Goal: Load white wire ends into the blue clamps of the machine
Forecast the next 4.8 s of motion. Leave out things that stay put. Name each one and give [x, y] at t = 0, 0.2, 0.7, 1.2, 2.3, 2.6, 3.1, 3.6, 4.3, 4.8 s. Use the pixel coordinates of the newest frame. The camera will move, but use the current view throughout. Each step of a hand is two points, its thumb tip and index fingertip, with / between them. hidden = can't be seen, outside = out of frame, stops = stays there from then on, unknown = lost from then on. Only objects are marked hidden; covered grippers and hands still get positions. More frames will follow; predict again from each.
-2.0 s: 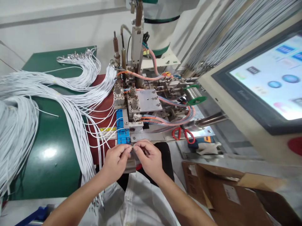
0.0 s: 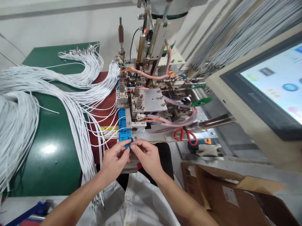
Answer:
white cable: [127, 146] [127, 146] [126, 142] [125, 141] [120, 130] stops
white cable: hidden hidden hidden hidden [99, 146] [100, 144] [136, 151] [134, 149] [132, 146] [130, 153]
left hand: [128, 150]/[129, 142] [128, 148]/[129, 142] [121, 144]/[126, 144] [120, 142]/[124, 142] [107, 171]/[109, 171] [107, 168]/[104, 171] [134, 154]/[138, 146] [134, 150]/[138, 150] [132, 147]/[134, 149] [129, 155]/[132, 159]
right hand: [132, 145]/[131, 148] [133, 146]/[132, 149] [136, 142]/[134, 144] [136, 139]/[135, 142] [148, 134]/[145, 142] [148, 137]/[145, 145] [142, 150]/[139, 150] [139, 149]/[138, 151] [137, 146]/[136, 148] [136, 152]/[134, 156]

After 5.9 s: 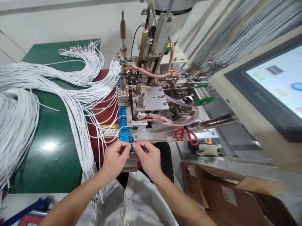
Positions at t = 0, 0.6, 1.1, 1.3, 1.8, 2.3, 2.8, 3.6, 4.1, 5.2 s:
white cable: [129, 145] [126, 143] [125, 140] [125, 140] [125, 140] [120, 129] stops
white cable: hidden hidden hidden hidden hidden [99, 146] [133, 151] [133, 146] [131, 148] [126, 143]
left hand: [129, 146]/[130, 147] [122, 145]/[127, 144] [121, 142]/[124, 143] [121, 142]/[125, 143] [121, 145]/[124, 143] [108, 171]/[108, 175] [132, 153]/[136, 144] [133, 148]/[135, 148] [130, 150]/[134, 150] [123, 146]/[127, 143]
right hand: [135, 144]/[133, 148] [137, 140]/[135, 144] [137, 139]/[135, 142] [136, 136]/[135, 141] [135, 134]/[138, 143] [152, 133]/[147, 142] [144, 149]/[141, 152] [139, 146]/[137, 149] [137, 147]/[137, 151] [137, 141]/[135, 145]

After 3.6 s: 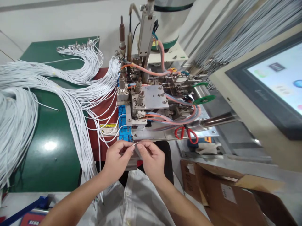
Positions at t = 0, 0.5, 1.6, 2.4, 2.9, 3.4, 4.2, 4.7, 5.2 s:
white cable: [133, 145] [130, 147] [126, 142] [125, 139] [121, 133] [120, 128] stops
white cable: hidden hidden hidden hidden hidden [97, 145] [136, 146] [135, 146] [133, 146]
left hand: [132, 147]/[134, 147] [129, 149]/[134, 149] [122, 145]/[126, 142] [121, 140]/[124, 141] [115, 146]/[122, 141] [103, 170]/[101, 175] [135, 148]/[139, 148] [135, 147]/[137, 148] [133, 148]/[134, 149]
right hand: [139, 145]/[137, 148] [136, 146]/[137, 150] [137, 140]/[135, 143] [135, 135]/[135, 142] [146, 131]/[142, 138] [150, 135]/[146, 144] [145, 144]/[142, 145] [140, 145]/[138, 147] [140, 147]/[138, 149]

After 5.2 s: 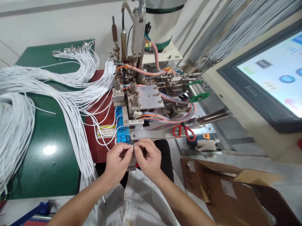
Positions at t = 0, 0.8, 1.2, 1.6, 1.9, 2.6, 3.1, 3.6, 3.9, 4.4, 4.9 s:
white cable: [131, 147] [128, 148] [128, 145] [123, 140] [124, 140] [122, 137] [117, 129] stops
white cable: hidden hidden hidden hidden hidden hidden [103, 184] [128, 153] [131, 148] [129, 147] [127, 146]
white cable: hidden hidden hidden hidden hidden hidden [108, 193] [123, 178] stops
left hand: [130, 148]/[132, 150] [127, 149]/[129, 150] [126, 149]/[128, 146] [118, 142]/[122, 141] [117, 141]/[122, 141] [116, 147]/[121, 141] [105, 180]/[101, 184] [121, 154]/[125, 150] [130, 151]/[133, 147] [129, 149]/[132, 151] [126, 148]/[129, 148]
right hand: [137, 147]/[135, 149] [134, 145]/[133, 147] [134, 145]/[134, 148] [134, 139]/[133, 142] [134, 138]/[133, 142] [140, 132]/[140, 139] [147, 136]/[145, 145] [145, 150]/[138, 151] [139, 145]/[134, 147] [135, 146]/[133, 150] [133, 146]/[130, 150]

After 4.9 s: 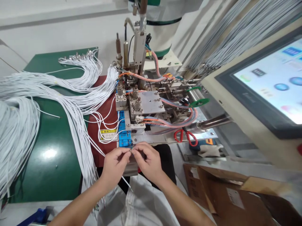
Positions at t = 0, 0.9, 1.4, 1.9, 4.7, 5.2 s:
white cable: [129, 150] [129, 147] [126, 146] [126, 144] [120, 131] [120, 131]
bundle of white cables: [101, 94] [101, 94] [101, 94] [101, 94] hidden [80, 84]
left hand: [129, 152]/[131, 152] [128, 152]/[129, 145] [122, 150]/[126, 147] [120, 145]/[124, 145] unknown
right hand: [135, 150]/[133, 154] [133, 148]/[132, 150] [136, 144]/[134, 147] [135, 143]/[135, 147] unknown

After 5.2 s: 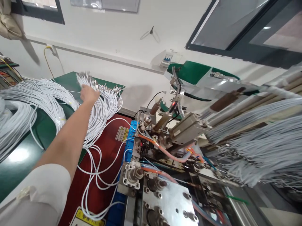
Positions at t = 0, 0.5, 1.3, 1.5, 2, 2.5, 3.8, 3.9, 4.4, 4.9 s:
bundle of white cables: [93, 112] [93, 122] [96, 125] stops
left hand: [98, 92]/[92, 91] [99, 113]/[95, 108] unknown

